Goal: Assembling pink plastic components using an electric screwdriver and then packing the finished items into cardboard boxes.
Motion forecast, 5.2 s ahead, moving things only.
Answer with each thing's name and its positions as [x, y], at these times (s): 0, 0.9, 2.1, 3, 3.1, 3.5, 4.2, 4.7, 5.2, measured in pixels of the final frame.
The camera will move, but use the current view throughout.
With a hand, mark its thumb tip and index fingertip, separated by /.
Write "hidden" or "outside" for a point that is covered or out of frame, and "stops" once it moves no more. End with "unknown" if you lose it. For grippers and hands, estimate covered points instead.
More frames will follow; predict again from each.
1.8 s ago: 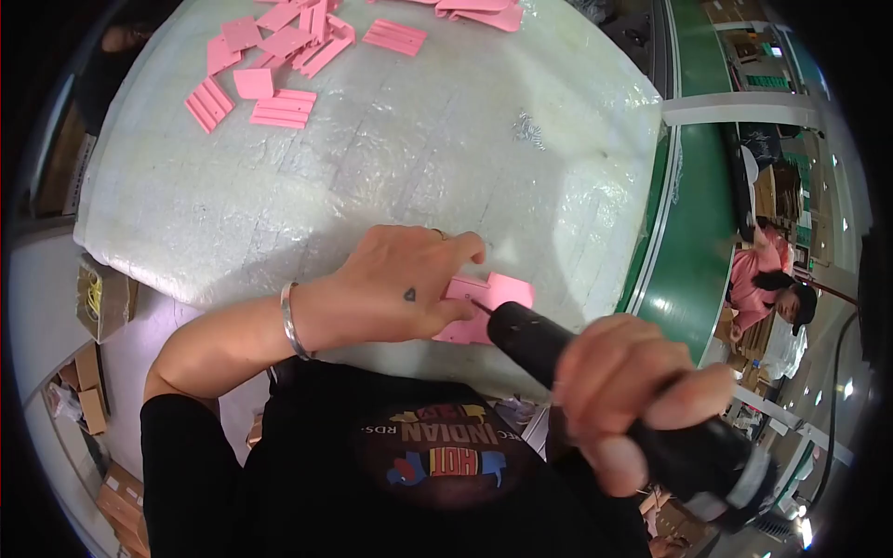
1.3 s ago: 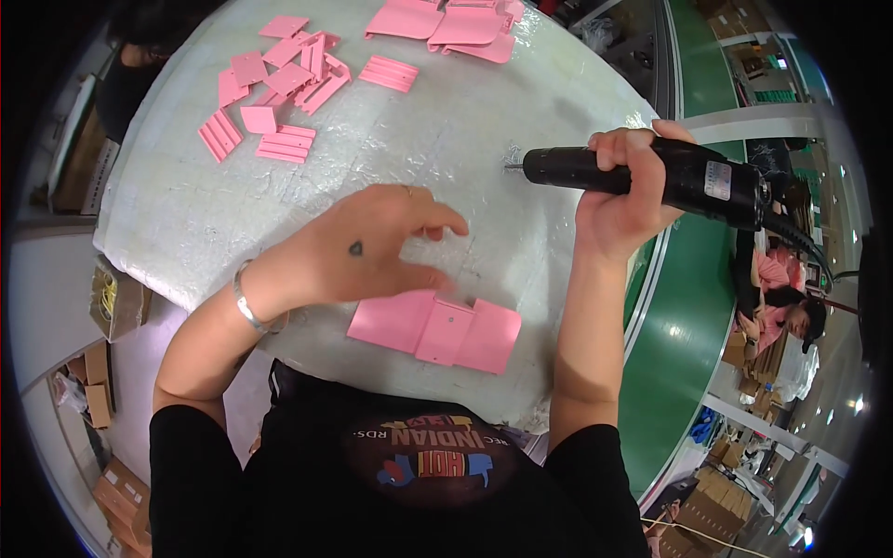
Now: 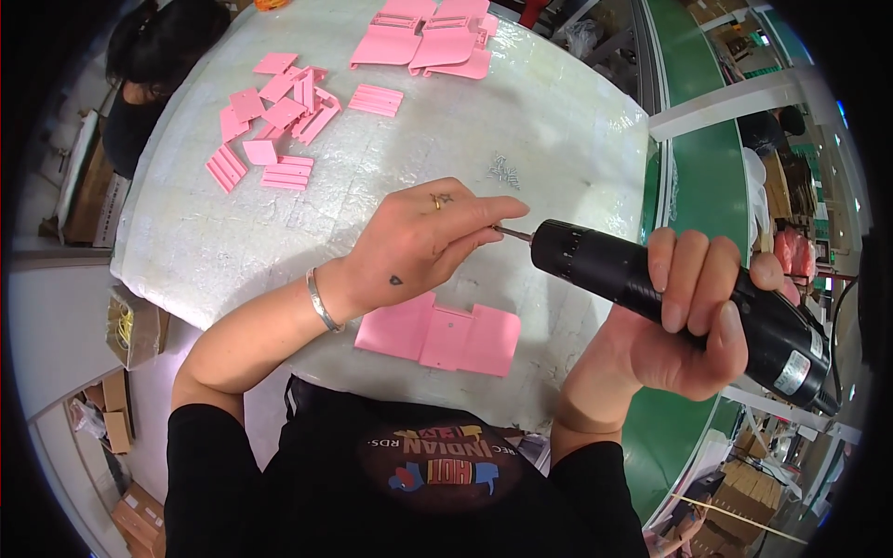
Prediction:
black electric screwdriver: [670, 300] [530, 464] [591, 475] [646, 399] [625, 370] [675, 387] [664, 380] [685, 273] [667, 247]
pink winged plastic base: [441, 336] [445, 339] [454, 271] [594, 356] [579, 323] [565, 268] stops
pink winged plastic base: [392, 33] [392, 33] [392, 33] [392, 33] [392, 33] [392, 33] [390, 22] [445, 332] [437, 325]
left hand: [493, 236]/[520, 207] [440, 342]/[443, 302] [448, 288]/[442, 241] [425, 266]/[449, 220] [521, 381]/[551, 306] [539, 218]/[550, 187] [359, 25]/[412, 4] [417, 368]/[458, 308] [431, 286]/[455, 219]
right hand: [725, 324]/[770, 268] [505, 506]/[574, 480] [589, 507]/[676, 449] [596, 402]/[635, 341] [611, 374]/[634, 308] [687, 365]/[704, 334] [674, 365]/[687, 335] [701, 268]/[720, 200] [675, 230]/[697, 174]

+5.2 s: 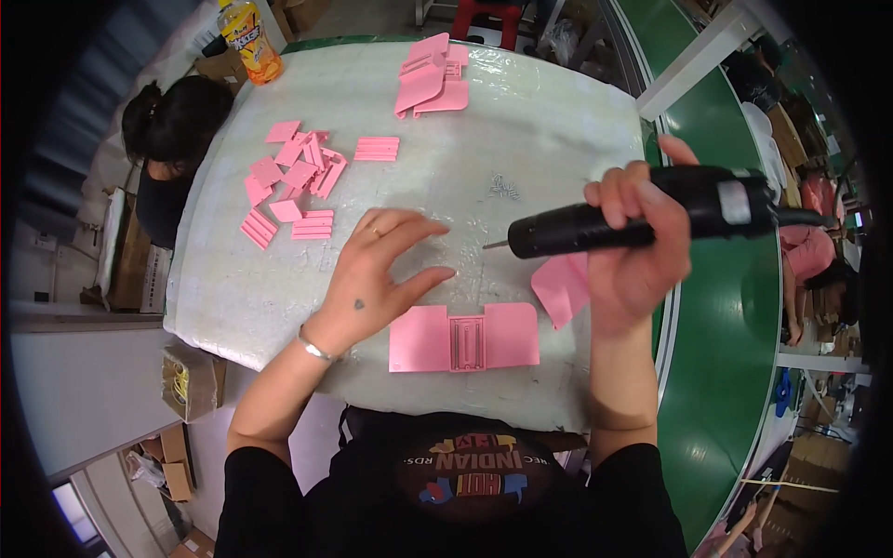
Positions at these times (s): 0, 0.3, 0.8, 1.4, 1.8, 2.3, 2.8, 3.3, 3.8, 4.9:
black electric screwdriver: [642, 213] [663, 269] [653, 318] [637, 398] [686, 366] [668, 349] [663, 327] [646, 341] [564, 382] [559, 392]
pink winged plastic base: [465, 339] [465, 339] [465, 339] [465, 339] [465, 339] [465, 339] [465, 339] [465, 339] [480, 342] [446, 318]
small ribbed pink plate: [377, 148] [377, 148] [377, 148] [377, 148] [391, 180] [415, 233] [462, 346] [468, 344] [473, 345] [444, 320]
left hand: [450, 303]/[457, 239] [471, 282]/[481, 264] [469, 296]/[477, 280] [457, 311]/[476, 280] [400, 172]/[387, 138] [389, 235]/[409, 216] [465, 330]/[475, 315] [471, 333]/[478, 296] [467, 345]/[470, 310] [458, 320]/[452, 277]
right hand: [642, 194]/[652, 135] [713, 266]/[730, 164] [691, 343]/[752, 214] [627, 474]/[745, 422] [711, 412]/[784, 342] [746, 402]/[762, 373] [760, 387]/[757, 383] [732, 413]/[742, 402] [567, 414]/[607, 342] [589, 476]/[674, 366]

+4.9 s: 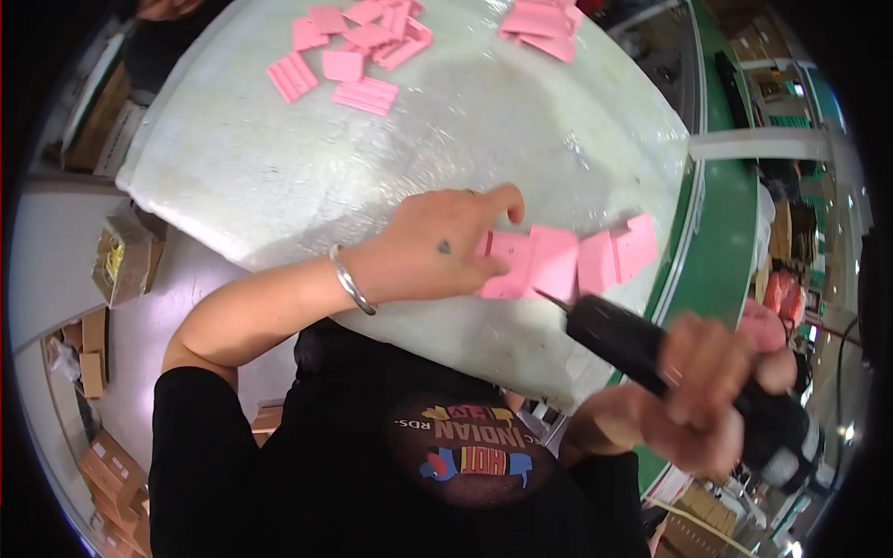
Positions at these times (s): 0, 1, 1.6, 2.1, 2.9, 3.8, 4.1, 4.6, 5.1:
black electric screwdriver: [691, 379] [647, 355] [727, 201] [721, 194] [756, 270] [719, 368] [676, 375] [638, 366] [603, 369]
pink winged plastic base: [511, 264] [611, 300] [532, 267] stops
small ribbed pink plate: [507, 265] [598, 313] [529, 267] [519, 271] [519, 271] [519, 271] [519, 271] [519, 265] [539, 276]
left hand: [513, 270]/[524, 223] [538, 298]/[554, 211] [500, 229]/[535, 216] [528, 198]/[540, 166] [543, 207]/[548, 193] [530, 253]/[563, 228] [515, 255]/[529, 204] [507, 278]/[515, 230] [509, 277]/[510, 236]
right hand: [717, 450]/[778, 380] [608, 352]/[632, 299] [723, 171]/[741, 147] [723, 163]/[738, 141] [780, 269]/[807, 222] [710, 413]/[787, 367] [673, 413]/[745, 363] [615, 378]/[675, 335] [563, 386]/[630, 359]

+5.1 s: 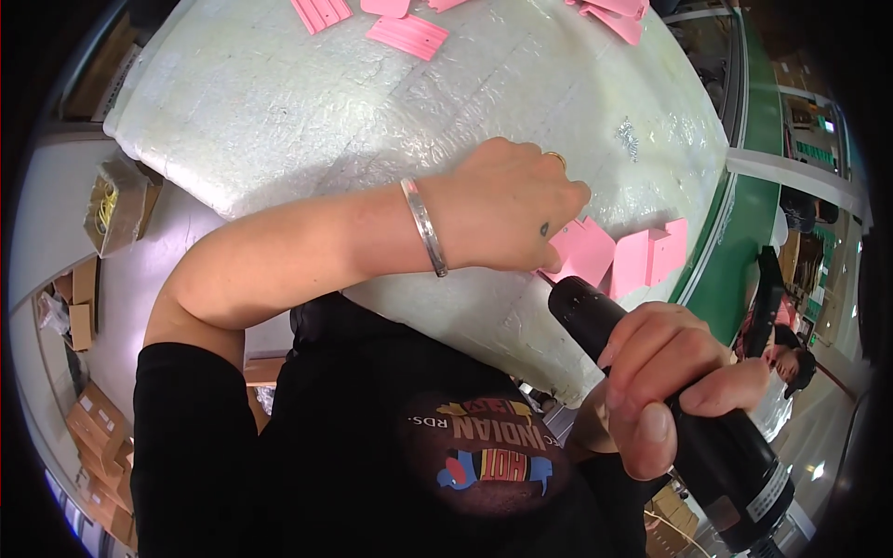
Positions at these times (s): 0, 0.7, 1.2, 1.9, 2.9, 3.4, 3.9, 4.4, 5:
black electric screwdriver: [673, 405] [699, 353] [714, 394] [714, 414] [663, 489] [680, 457] [704, 427] [730, 389] [753, 176]
pink winged plastic base: [649, 257] [649, 257] [649, 257] [649, 257] [676, 428] [681, 438] [688, 452] [697, 473] [697, 473]
pink winged plastic base: [569, 251] [683, 310] [664, 360] [784, 283] [672, 417] [679, 425] [689, 437] [704, 456] [704, 456]
pink winged plastic base: outside outside outside outside outside outside outside [532, 275] [570, 279]
small ribbed pink plate: [587, 263] [640, 303] [643, 357] [692, 196] [662, 416] hidden hidden hidden hidden
left hand: [542, 254]/[550, 207] [678, 308]/[653, 241] [663, 116]/[632, 123] [663, 218]/[660, 180] [651, 423]/[666, 409] [669, 67]/[690, 91] outside [509, 246]/[517, 235] [542, 297]/[608, 228]
right hand: [622, 415]/[704, 399] [650, 325]/[725, 273] [659, 393]/[710, 323] [708, 406]/[723, 357] [670, 520]/[699, 487] [688, 458]/[705, 430] [706, 415]/[717, 392] [742, 392]/[756, 350] [756, 144]/[761, 135]

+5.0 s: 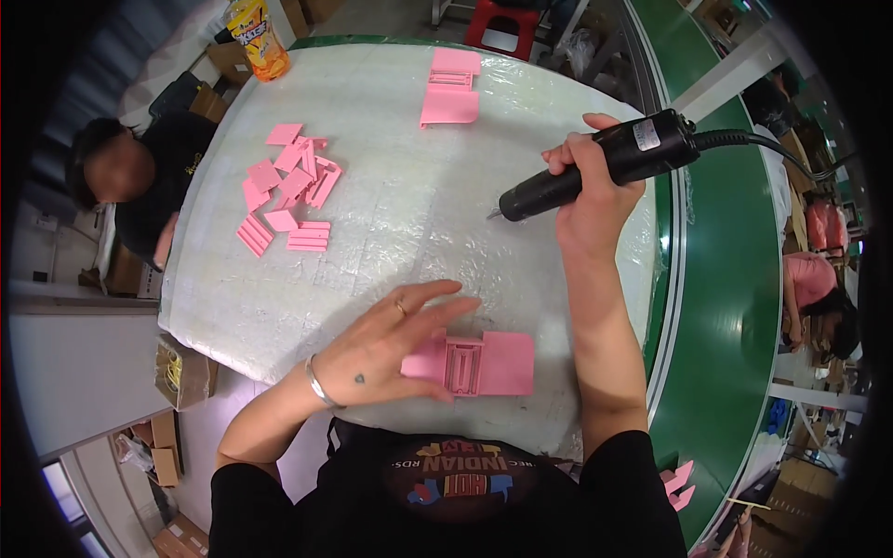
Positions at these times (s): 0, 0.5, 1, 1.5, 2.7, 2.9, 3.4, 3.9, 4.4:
black electric screwdriver: [600, 165] [645, 206] [650, 241] [627, 309] [628, 336] [624, 376] [615, 410] [588, 412] [535, 418]
small ribbed pink plate: [308, 236] [308, 236] [308, 236] [308, 236] [452, 370] [459, 377] [459, 369] stops
left hand: [447, 387]/[472, 316] [483, 253]/[475, 236] [480, 266]/[465, 248] [488, 274]/[481, 258] [457, 358]/[461, 345] [462, 362]/[474, 348] [465, 352]/[474, 340] [456, 344]/[465, 307] [469, 367]/[458, 335]
right hand: [575, 134]/[585, 114] [672, 179]/[667, 135] [688, 224]/[698, 157] [643, 331]/[675, 254] [713, 350]/[735, 286] [686, 402]/[717, 338] [661, 441]/[695, 377] [617, 439]/[654, 378] [531, 437]/[568, 384]

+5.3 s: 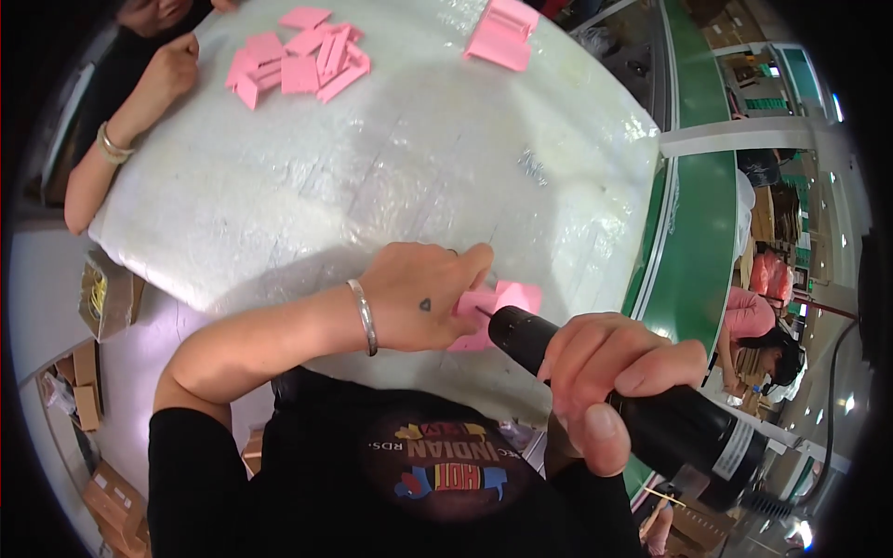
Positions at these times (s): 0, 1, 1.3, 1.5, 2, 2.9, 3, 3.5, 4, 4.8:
black electric screwdriver: [631, 398] [677, 154] [701, 188] [721, 232] [741, 337] [591, 452] [582, 451] [547, 467] [612, 451] [656, 414]
pink winged plastic base: [481, 315] [457, 319] [457, 319] [457, 319] [457, 319] [462, 322] [460, 321] [468, 323] [467, 305] [582, 376]
small ribbed pink plate: [476, 315] [459, 323] [459, 323] [459, 323] [459, 323] [461, 322] [458, 321] [464, 322] [465, 305] [567, 400]
left hand: [469, 318]/[464, 277] [491, 163]/[504, 139] [510, 161]/[521, 151] [520, 181]/[528, 169] [519, 229]/[525, 217] [456, 322]/[471, 270] [453, 330]/[459, 284] [461, 329]/[460, 288] [464, 306]/[472, 249] [414, 187]/[491, 226]
right hand: [580, 421]/[643, 380] [677, 126]/[686, 108] [713, 170]/[724, 140] [744, 221]/[761, 185] [771, 382]/[811, 333] [577, 489]/[633, 451] [565, 483]/[625, 449] [512, 487]/[565, 467] [639, 507]/[682, 453] [569, 435]/[618, 367]

